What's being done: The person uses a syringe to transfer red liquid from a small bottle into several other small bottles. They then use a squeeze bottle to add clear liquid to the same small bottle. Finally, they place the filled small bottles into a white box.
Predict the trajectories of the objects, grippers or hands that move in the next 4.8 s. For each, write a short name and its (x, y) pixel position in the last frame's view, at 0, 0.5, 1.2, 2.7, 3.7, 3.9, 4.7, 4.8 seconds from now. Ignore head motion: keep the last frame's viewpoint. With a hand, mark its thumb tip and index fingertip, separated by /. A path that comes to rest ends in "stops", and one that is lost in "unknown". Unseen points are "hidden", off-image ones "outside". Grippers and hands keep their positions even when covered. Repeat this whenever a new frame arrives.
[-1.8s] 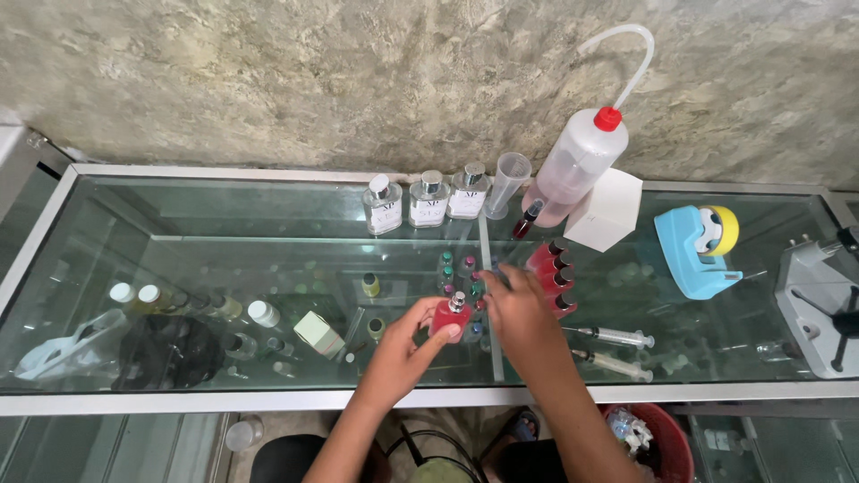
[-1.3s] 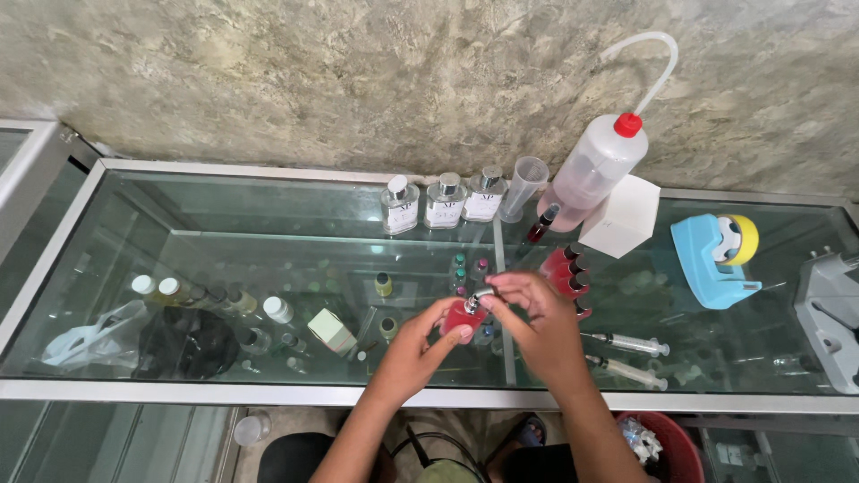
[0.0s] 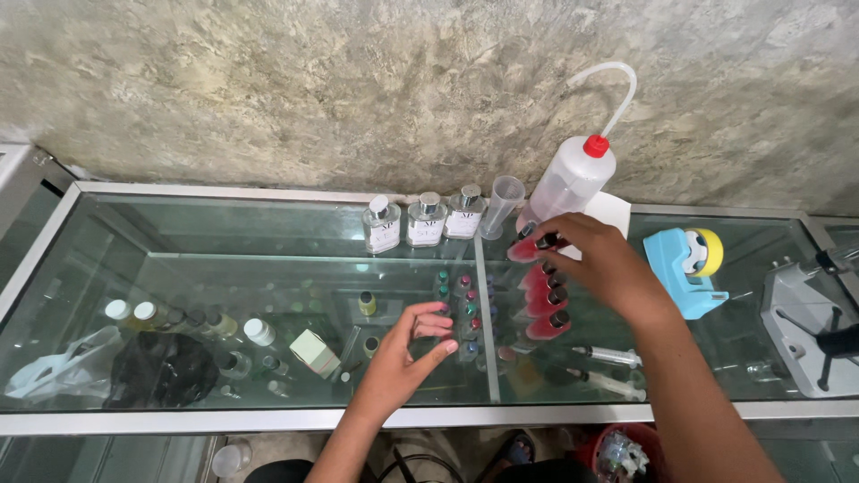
white cardboard box: (607, 217) (607, 217) (607, 217) (607, 217) (608, 302) (511, 331) (467, 325) (465, 326)
small red perfume bottle: (530, 247) (547, 252) (542, 263) stops
yellowish plastic syringe: (613, 385) (613, 385) (613, 385) (615, 360) (593, 364) stops
left hand: (453, 343)/(444, 310) (453, 342)/(445, 311) (451, 340)/(445, 313) (447, 334)/(447, 316) (450, 325)/(454, 309) (456, 310)/(463, 298) (453, 350)/(465, 303) (448, 353)/(465, 303)
right hand: (541, 257)/(533, 243) (557, 256)/(548, 247) (563, 262)/(537, 244) (617, 356)/(625, 327) (583, 363)/(661, 278) (489, 373)/(547, 315) (456, 360)/(492, 308) (458, 364)/(492, 311)

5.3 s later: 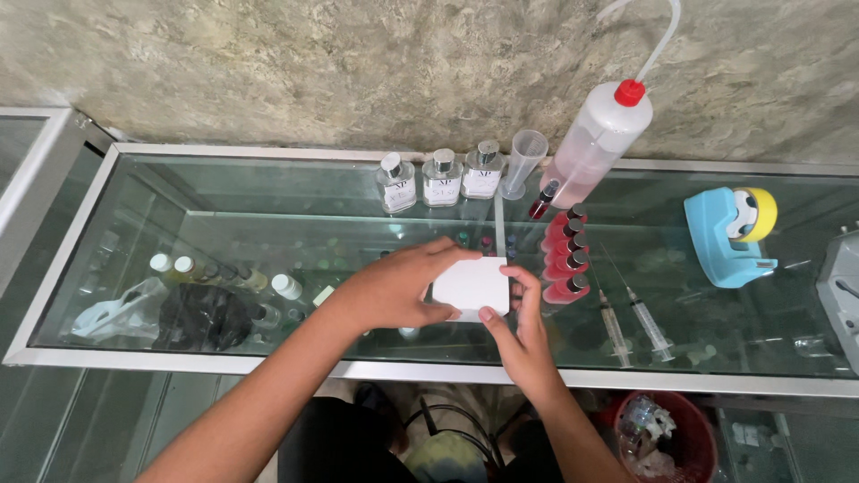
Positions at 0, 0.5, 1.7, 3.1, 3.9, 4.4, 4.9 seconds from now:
white cardboard box: (471, 288) (477, 290) (465, 285) (461, 285) (454, 271) (459, 268) (465, 286)
small red perfume bottle: (565, 290) (565, 290) (565, 290) (565, 290) (457, 282) (443, 289) (442, 296)
left hand: (454, 315)/(476, 260) (464, 315)/(486, 260) (432, 239)/(418, 246) (463, 329)/(421, 279) (464, 326)/(423, 279) (449, 314)/(423, 278) (468, 331)/(431, 278)
right hand: (488, 306)/(507, 266) (488, 318)/(500, 276) (487, 314)/(472, 286) (565, 314)/(582, 284) (448, 292)/(456, 275) (444, 291)/(449, 279) (571, 265)/(596, 264)

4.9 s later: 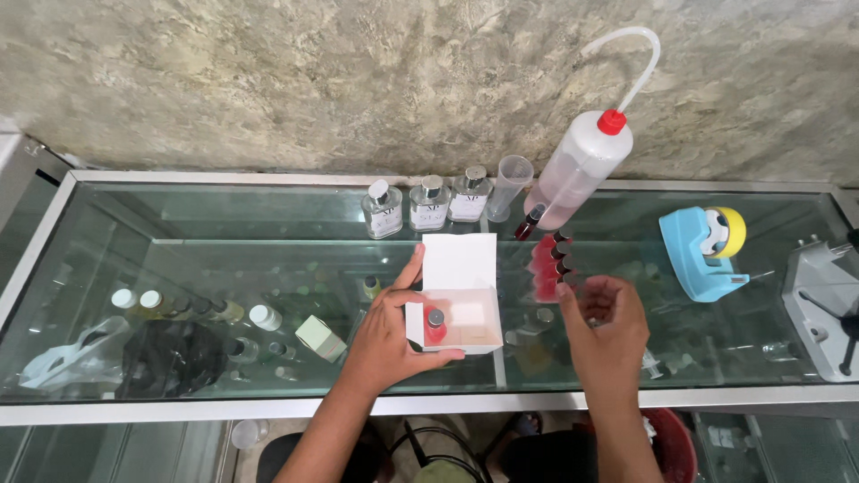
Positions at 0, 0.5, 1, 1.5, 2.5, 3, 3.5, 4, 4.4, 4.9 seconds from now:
small red perfume bottle: (548, 290) (560, 296) (471, 310) (452, 321) stops
small red perfume bottle: (546, 272) (546, 272) (546, 272) (546, 272) (558, 274) (489, 307) (477, 317) (469, 313) stops
small red perfume bottle: (545, 260) (545, 260) (545, 260) (545, 260) (545, 260) (545, 260) (545, 260) (545, 260) (548, 254) (564, 278)
left hand: (463, 358)/(424, 306) (464, 357)/(424, 305) (465, 357)/(421, 305) (466, 353)/(424, 301) (463, 355)/(422, 299) (463, 355)/(422, 303) (465, 356)/(423, 300) (466, 355)/(425, 301) (465, 355)/(424, 300) (466, 342)/(454, 306)
right hand: (563, 288)/(586, 286) (569, 291)/(588, 293) (483, 326)/(480, 304) (455, 320)/(451, 305) (561, 270)/(578, 268) (504, 326)/(498, 294) (483, 324)/(473, 301) (476, 316)/(473, 296) (551, 243)/(572, 242) (582, 277)/(589, 269)

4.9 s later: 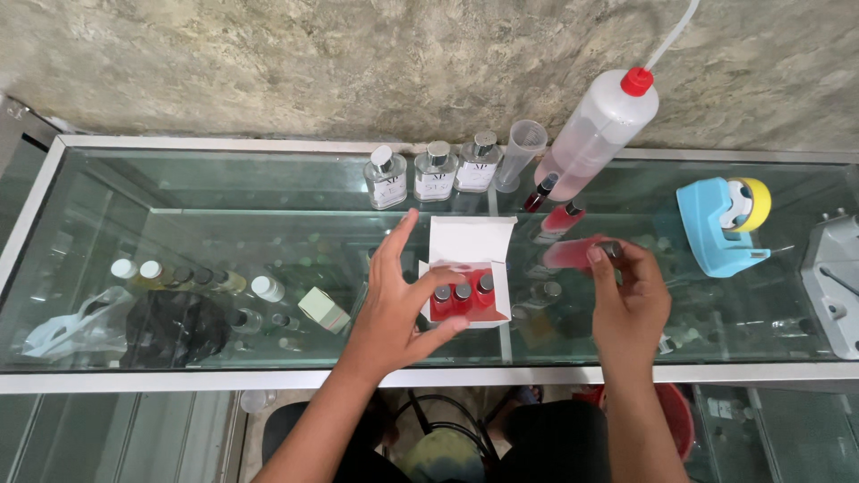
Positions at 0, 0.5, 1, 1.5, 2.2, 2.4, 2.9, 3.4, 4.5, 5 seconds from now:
small red perfume bottle: (560, 220) (560, 220) (560, 220) (560, 220) (560, 220) (557, 220) (549, 249) (473, 267) (448, 275) (451, 276)
small red perfume bottle: (577, 254) (513, 305) (502, 294) (497, 292) stops
small silver bottle cap: (573, 208) (573, 208) (573, 208) (573, 208) (573, 208) (575, 219) (582, 250) (495, 265) (451, 269) (450, 270)
left hand: (473, 319)/(461, 282) (479, 300)/(478, 283) (475, 295)/(466, 282) (482, 307)/(469, 283) (463, 327)/(451, 238) (462, 333)/(453, 240) (471, 331)/(449, 260) (461, 330)/(450, 283) (459, 330)/(442, 288) (412, 283)/(416, 255)
right hand: (596, 252)/(604, 244) (531, 318)/(527, 287) (513, 308)/(510, 277) (492, 298)/(495, 277) (576, 227)/(582, 201) (561, 233)/(558, 203) (552, 267)/(548, 228) (486, 281)/(466, 261) (459, 271)/(440, 263) (520, 293)/(515, 281)

